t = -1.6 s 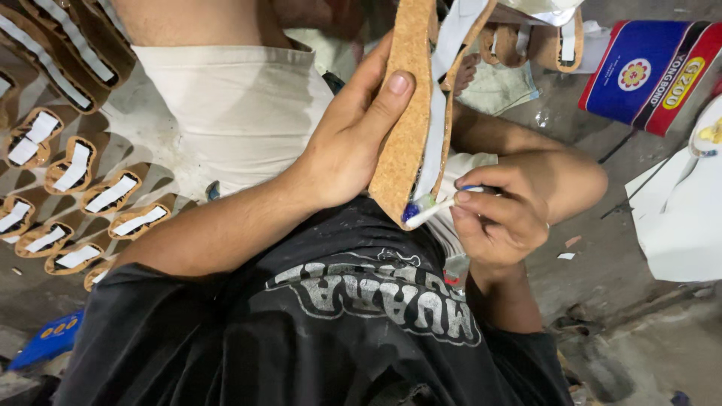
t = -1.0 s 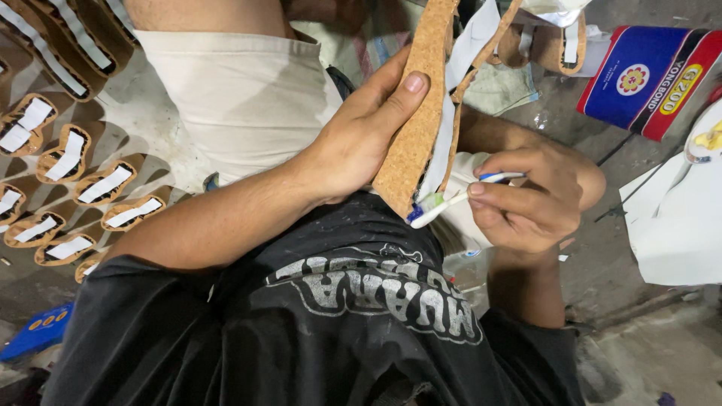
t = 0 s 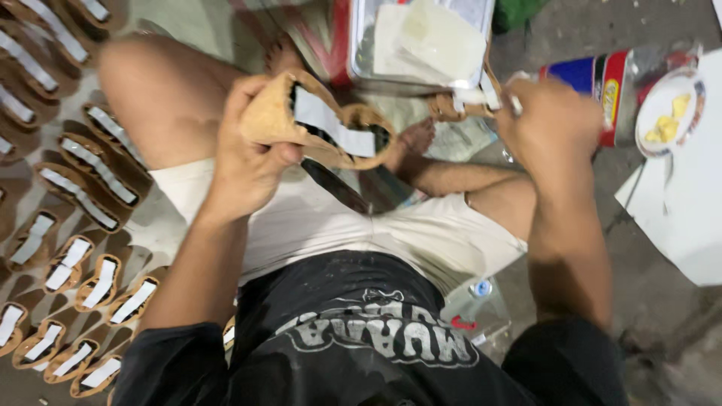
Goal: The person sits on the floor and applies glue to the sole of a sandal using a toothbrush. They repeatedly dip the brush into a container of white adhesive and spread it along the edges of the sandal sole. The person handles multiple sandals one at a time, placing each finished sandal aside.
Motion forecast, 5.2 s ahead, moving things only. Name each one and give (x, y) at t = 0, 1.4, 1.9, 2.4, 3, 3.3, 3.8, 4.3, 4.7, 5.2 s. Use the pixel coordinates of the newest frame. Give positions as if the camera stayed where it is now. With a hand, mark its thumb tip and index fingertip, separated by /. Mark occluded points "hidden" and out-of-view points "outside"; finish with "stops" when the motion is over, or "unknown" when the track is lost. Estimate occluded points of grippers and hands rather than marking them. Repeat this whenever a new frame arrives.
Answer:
white and blue toothbrush: (508, 96) (424, 179) (437, 148) (423, 123) (431, 154) (506, 36) (478, 119) (433, 153) (409, 189) (408, 206)
cork wedge sandal sole: (316, 122) (371, 190) (351, 188) (362, 187) (337, 168) (354, 149) (366, 155) (384, 171) (379, 154) (371, 149)
left hand: (308, 163)/(291, 94) (356, 217)/(369, 150) (321, 131)/(346, 100) (319, 112)/(351, 97) (291, 108)/(339, 118) (329, 134)/(358, 137) (331, 132)/(351, 111) (352, 156)/(361, 114) (346, 148)/(346, 102) (344, 148)/(333, 101)
right hand: (501, 98)/(509, 87) (432, 181)/(438, 170) (441, 148)/(448, 138) (432, 128)/(438, 118) (441, 145)/(448, 139) (489, 36)/(486, 28) (488, 130)/(488, 120) (437, 161)/(445, 151) (415, 192)/(420, 184) (416, 199)/(420, 192)

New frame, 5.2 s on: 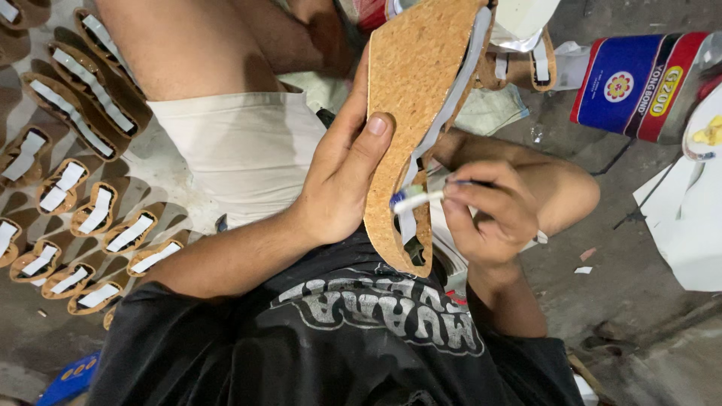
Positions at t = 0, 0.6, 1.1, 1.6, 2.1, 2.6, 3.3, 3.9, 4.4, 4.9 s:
white and blue toothbrush: (440, 194) (434, 210) (532, 92) (505, 120) (482, 145) (425, 167) (418, 211) (415, 203) (421, 212) (437, 208)
cork wedge sandal sole: (417, 124) (411, 130) (429, 153) (385, 91) (406, 76) (440, 90) (415, 96) (399, 100) (378, 111) (377, 109)
left hand: (387, 119)/(379, 53) (376, 124)/(373, 63) (396, 128)/(411, 82) (334, 81)/(394, 97) (335, 81)/(385, 63) (365, 109)/(392, 61) (346, 103)/(380, 55) (324, 94)/(360, 45) (312, 87)/(352, 41) (304, 85)/(355, 55)
right hand: (451, 188)/(458, 182) (443, 202)/(450, 195) (535, 110)/(553, 97) (560, 5)/(563, 12) (491, 149)/(495, 138) (433, 171)/(439, 163) (426, 203)/(431, 193) (429, 203)/(433, 193) (431, 207)/(436, 198) (444, 201)/(447, 189)

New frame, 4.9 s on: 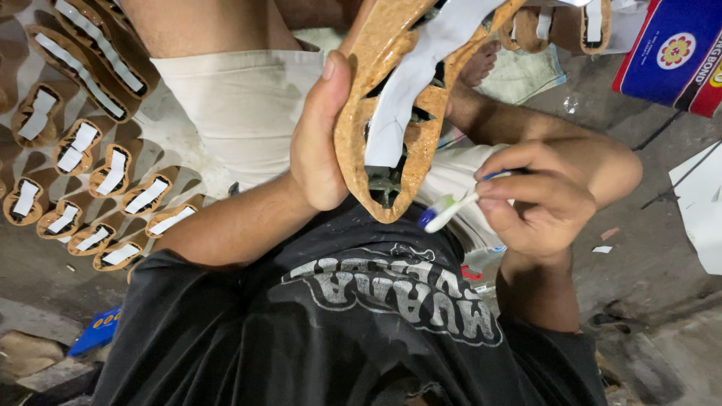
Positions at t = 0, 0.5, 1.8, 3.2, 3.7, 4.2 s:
white and blue toothbrush: (468, 198) (449, 205) (542, 232) (463, 82) hidden hidden
cork wedge sandal sole: (412, 85) (413, 89) (460, 57) outside hidden hidden
left hand: (333, 53)/(392, 20) (326, 90)/outside (397, 58)/(473, 85) outside unknown
right hand: (476, 191)/(481, 179) (464, 196)/(469, 186) (498, 176)/(518, 132) (437, 106)/(417, 89) (583, 91)/(590, 77) outside

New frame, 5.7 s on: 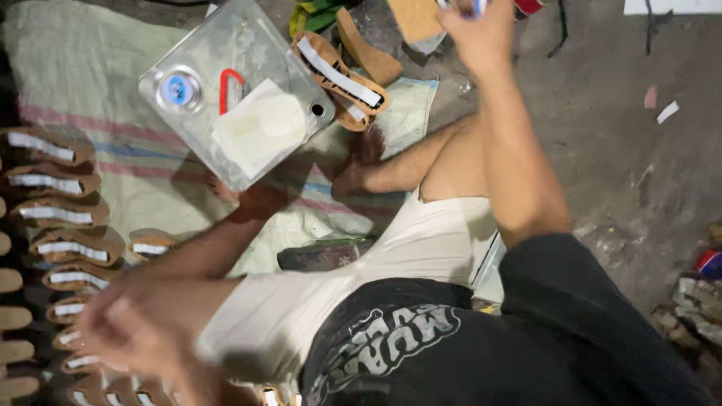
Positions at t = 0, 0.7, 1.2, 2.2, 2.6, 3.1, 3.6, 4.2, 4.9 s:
white and blue toothbrush: (474, 7) (370, 186) (353, 225) (317, 310) (325, 309) (324, 303) (335, 313) (371, 348) (360, 309)
cork wedge sandal sole: (415, 20) (286, 312) (293, 312) (325, 368) (326, 369) (328, 375) (326, 375) (293, 343) (292, 320)
left hand: (164, 267)/(119, 257) (290, 320)/(270, 289) (261, 324)/(298, 293) (282, 383)/(294, 319) (285, 385)/(297, 319) (289, 387)/(297, 323) (287, 393)/(296, 323) (259, 370)/(270, 313) (270, 337)/(289, 303)
right hand: (443, 24)/outside (391, 192)/(390, 184) (300, 156)/(292, 149) (331, 306)/(325, 304) (333, 300)/(325, 303) (335, 298)/(327, 299) (343, 307)/(335, 308) (383, 337)/(371, 339) unknown

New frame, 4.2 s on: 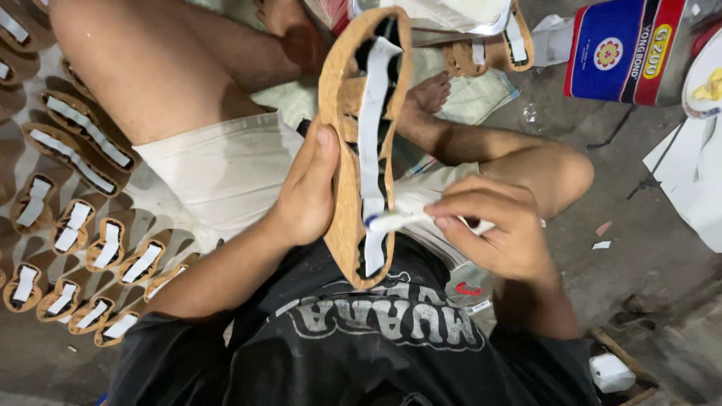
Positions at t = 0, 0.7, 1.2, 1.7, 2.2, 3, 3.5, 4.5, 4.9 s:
white and blue toothbrush: (422, 215) (442, 178) (456, 150) (425, 150) (419, 192) (455, 194) outside (401, 192) (403, 176)
cork wedge sandal sole: (363, 147) (345, 134) (375, 146) (385, 161) (366, 142) (369, 125) (341, 118) (344, 108) (345, 111)
left hand: (326, 134)/(354, 102) (317, 126)/(350, 118) (339, 145)/(364, 112) (356, 169)/(371, 120) (338, 149)/(343, 96) (344, 126)/(348, 95) (312, 131)/(337, 108) (317, 120)/(323, 73) (316, 119)/(331, 76)

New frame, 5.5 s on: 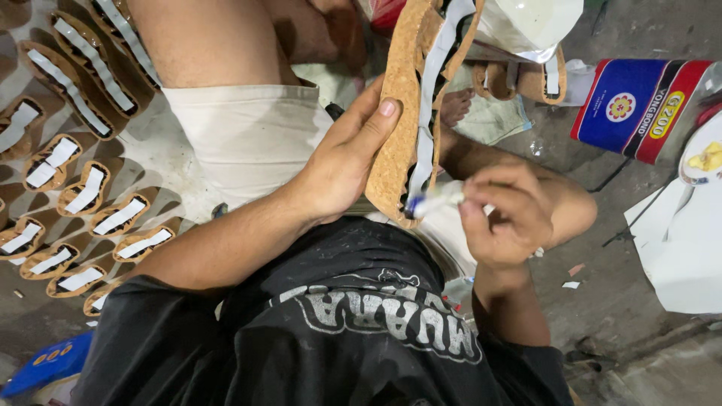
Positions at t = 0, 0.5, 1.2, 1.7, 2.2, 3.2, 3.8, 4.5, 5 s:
white and blue toothbrush: (457, 197) (526, 197) (621, 82) (492, 161) (511, 154) (512, 158) (504, 189) (614, 18) (501, 144)
cork wedge sandal sole: (420, 107) (416, 93) (379, 22) (452, 142) (442, 172) (440, 190) (441, 191) (381, 124) (426, 163)
left hand: (392, 101)/(416, 75) (391, 99)/(409, 62) (303, 24)/outside (411, 175)/(435, 91) (395, 171)/(423, 129) (400, 158)/(423, 151) (379, 116)/(430, 136) (365, 65)/(405, 89) (418, 103)/(425, 56)
right hand: (463, 191)/(473, 182) (530, 176)/(542, 159) (612, 95)/(625, 87) (498, 178)/(506, 168) (517, 163)/(536, 154) (523, 152)/(535, 147) (517, 186)/(529, 168) (609, 26)/(613, 17) (507, 155)/(514, 144)

